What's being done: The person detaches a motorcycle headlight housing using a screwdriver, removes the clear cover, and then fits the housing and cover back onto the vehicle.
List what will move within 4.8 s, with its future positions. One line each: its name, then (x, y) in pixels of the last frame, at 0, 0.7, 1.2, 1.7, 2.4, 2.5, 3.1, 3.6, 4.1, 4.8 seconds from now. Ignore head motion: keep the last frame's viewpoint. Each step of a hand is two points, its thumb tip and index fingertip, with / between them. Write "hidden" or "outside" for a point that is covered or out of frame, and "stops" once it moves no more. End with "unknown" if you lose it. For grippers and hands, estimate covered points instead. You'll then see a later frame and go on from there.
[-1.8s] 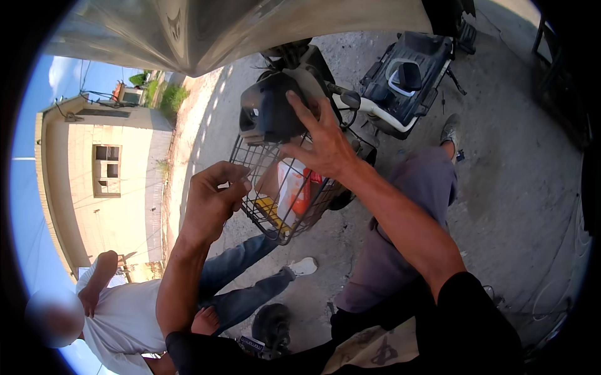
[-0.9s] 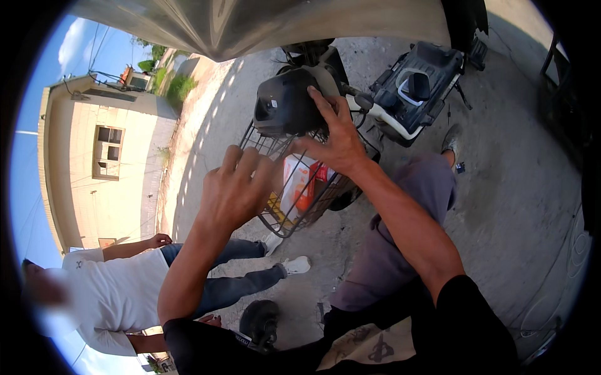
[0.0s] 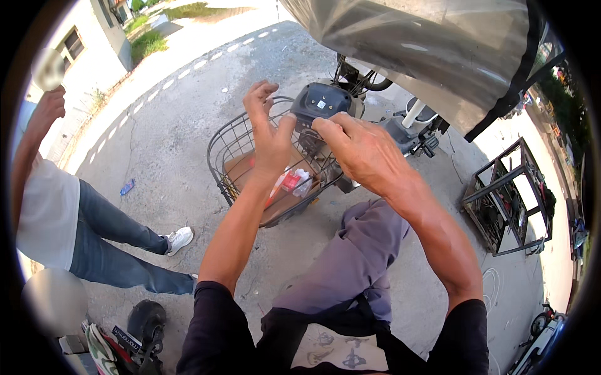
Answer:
black headlight housing: (321, 105) (334, 104) (340, 107) (340, 108) (343, 108) (343, 107) (340, 109) (345, 104) stops
left hand: (295, 116)/(280, 84) (331, 131)/(329, 109) (339, 133)/(331, 109) (340, 133)/(330, 110) (342, 131)/(332, 109) (342, 131)/(332, 109) (345, 142)/(329, 103) (343, 132)/(333, 103) stops
right hand: (336, 144)/(321, 127) (336, 156)/(331, 148) (350, 158)/(345, 152) (345, 147)/(347, 142) (355, 147)/(365, 144) (350, 146)/(360, 141) (347, 145)/(346, 134) (349, 147)/(342, 142) (356, 150)/(356, 143) (351, 155)/(350, 150)

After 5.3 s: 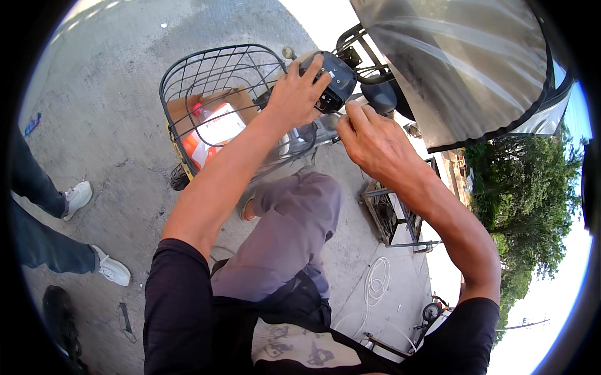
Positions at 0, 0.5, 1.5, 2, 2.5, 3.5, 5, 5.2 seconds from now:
black headlight housing: (332, 81) (334, 83) (329, 82) (329, 83) (313, 83) (309, 81) (314, 86) (309, 77)
red-handled screwdriver: hidden hidden hidden (404, 129) (328, 139) (321, 137) (330, 123) (328, 115)
left hand: (319, 104)/(328, 76) (320, 107)/(329, 79) (319, 107)/(323, 78) (317, 111)/(326, 71) (293, 115)/(305, 75) (295, 122)/(294, 53) (295, 93)/(284, 65) (287, 62)/(280, 58)
right hand: (353, 136)/(354, 130) (356, 135)/(358, 130) (345, 135)/(346, 126) (401, 133)/(407, 129) (324, 141)/(321, 135) (319, 141)/(314, 136) (328, 113)/(324, 103) (326, 107)/(312, 112)

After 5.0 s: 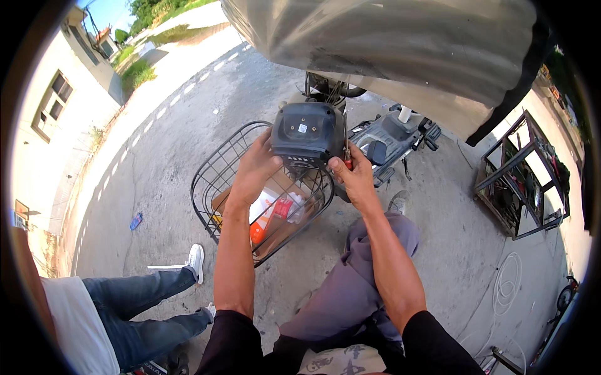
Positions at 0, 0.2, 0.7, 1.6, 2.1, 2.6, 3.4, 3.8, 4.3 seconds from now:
black headlight housing: (307, 134) (293, 130) (306, 119) (267, 95) (261, 104) (267, 116) (267, 128) (267, 135) (267, 140)
red-handled screwdriver: (348, 159) (336, 156) (354, 146) (379, 172) (388, 182) (382, 177) (392, 178) (374, 175) (363, 172)
left hand: (282, 159)/(273, 130) (256, 137)/(264, 127) (269, 136)/(271, 123) (239, 114)/(263, 105) (232, 118)/(252, 107) (233, 116)/(244, 110) (226, 121)/(246, 118) (226, 122)/(249, 120) (222, 126)/(245, 125)
right hand: (330, 156)/(337, 138) (321, 154)/(323, 158) (328, 137)/(347, 118) (374, 175)/(367, 176) (386, 179)/(384, 175) (376, 176)/(378, 170) (388, 184)/(389, 176) (370, 176)/(371, 170) (363, 169)/(365, 166)

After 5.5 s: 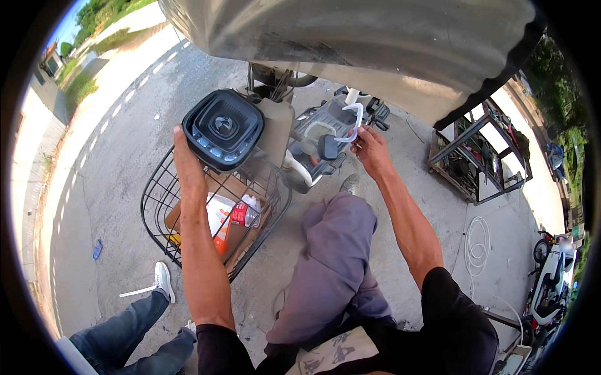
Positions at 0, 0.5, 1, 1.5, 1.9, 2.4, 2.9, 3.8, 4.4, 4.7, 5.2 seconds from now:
black headlight housing: (224, 129) (230, 126) (232, 130) (228, 130) (224, 134) (224, 135) (225, 136) (225, 134) (225, 138) (226, 138) (229, 141)
white U-shaped headlight trim: (358, 122) (194, 129) (187, 139) (205, 140) (214, 153) (217, 155) (218, 159) (217, 155) (215, 157) (212, 158) (215, 162)
left hand: (176, 128)/(203, 122) (180, 127)/(205, 123) (184, 132)/(204, 129) (193, 130)/(197, 127) (202, 127)/(194, 124) (204, 131)/(193, 125) (210, 132)/(192, 123) (218, 144)/(193, 122) (218, 144)/(195, 121) (224, 148)/(197, 119) (229, 150)/(202, 115)
right hand: (359, 128)/(353, 126) (248, 152)/(246, 132) (230, 164)/(224, 143) (227, 167)/(217, 143) (252, 163)/(269, 125) (249, 154)/(262, 131) (254, 147)/(270, 129) (252, 147)/(270, 129) (253, 152)/(274, 129) (227, 125)/(250, 80) (214, 128)/(225, 102)

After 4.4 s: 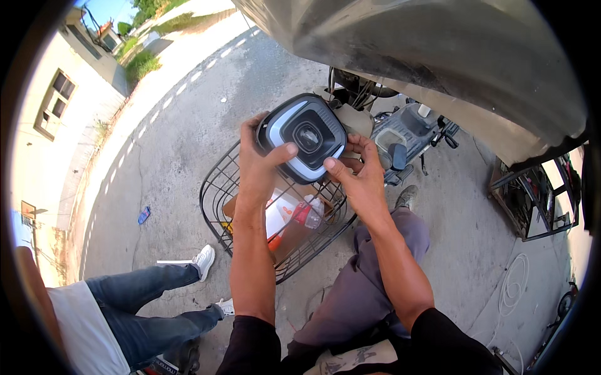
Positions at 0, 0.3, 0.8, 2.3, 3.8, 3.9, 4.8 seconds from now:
white U-shaped headlight trim: (293, 161) (292, 162) (301, 165) (301, 159) (278, 151) (279, 151) (291, 159)
left hand: (295, 145)/(270, 116) (302, 151)/(273, 114) (307, 154)/(279, 112) (301, 146)/(275, 112) (256, 125)/(272, 121) (255, 124)/(272, 121) (260, 129)/(270, 124)
right hand: (329, 158)/(353, 135) (308, 129)/(335, 84) (292, 128)/(304, 101) (337, 154)/(335, 148) (413, 159)/(412, 156) (412, 162)/(411, 160) (394, 167)/(412, 150)

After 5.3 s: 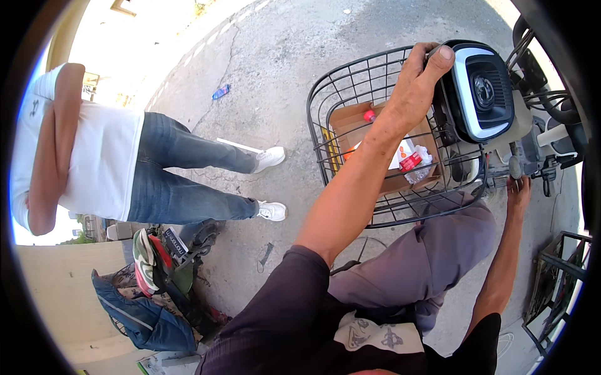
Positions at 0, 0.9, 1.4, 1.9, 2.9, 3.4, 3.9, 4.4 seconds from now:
black headlight housing: (475, 92) (465, 90) (462, 87) (451, 99) (454, 100) (475, 101) (488, 104) (503, 108)
white U-shaped headlight trim: (465, 98) (448, 95) (445, 92) hidden hidden (481, 138) (480, 137) (486, 97)
dark tinted display cover: (503, 173) (518, 232) (517, 190) (467, 87) (469, 87) (441, 79) (388, 65) (432, 137)
left hand: (441, 53)/(435, 57) (428, 48)/(438, 56) (424, 47)/(435, 54) (421, 48)/(443, 52) (438, 58)/(441, 51) (442, 66)/(432, 40) (388, 49)/(396, 27) (464, 180)/(459, 135)
right hand: (519, 175)/(520, 173) (523, 280)/(518, 212) (523, 246)/(518, 170) (461, 127)/(502, 81) (453, 130)/(494, 79) (439, 141)/(495, 118) (445, 148)/(494, 124) (475, 207)/(508, 179)

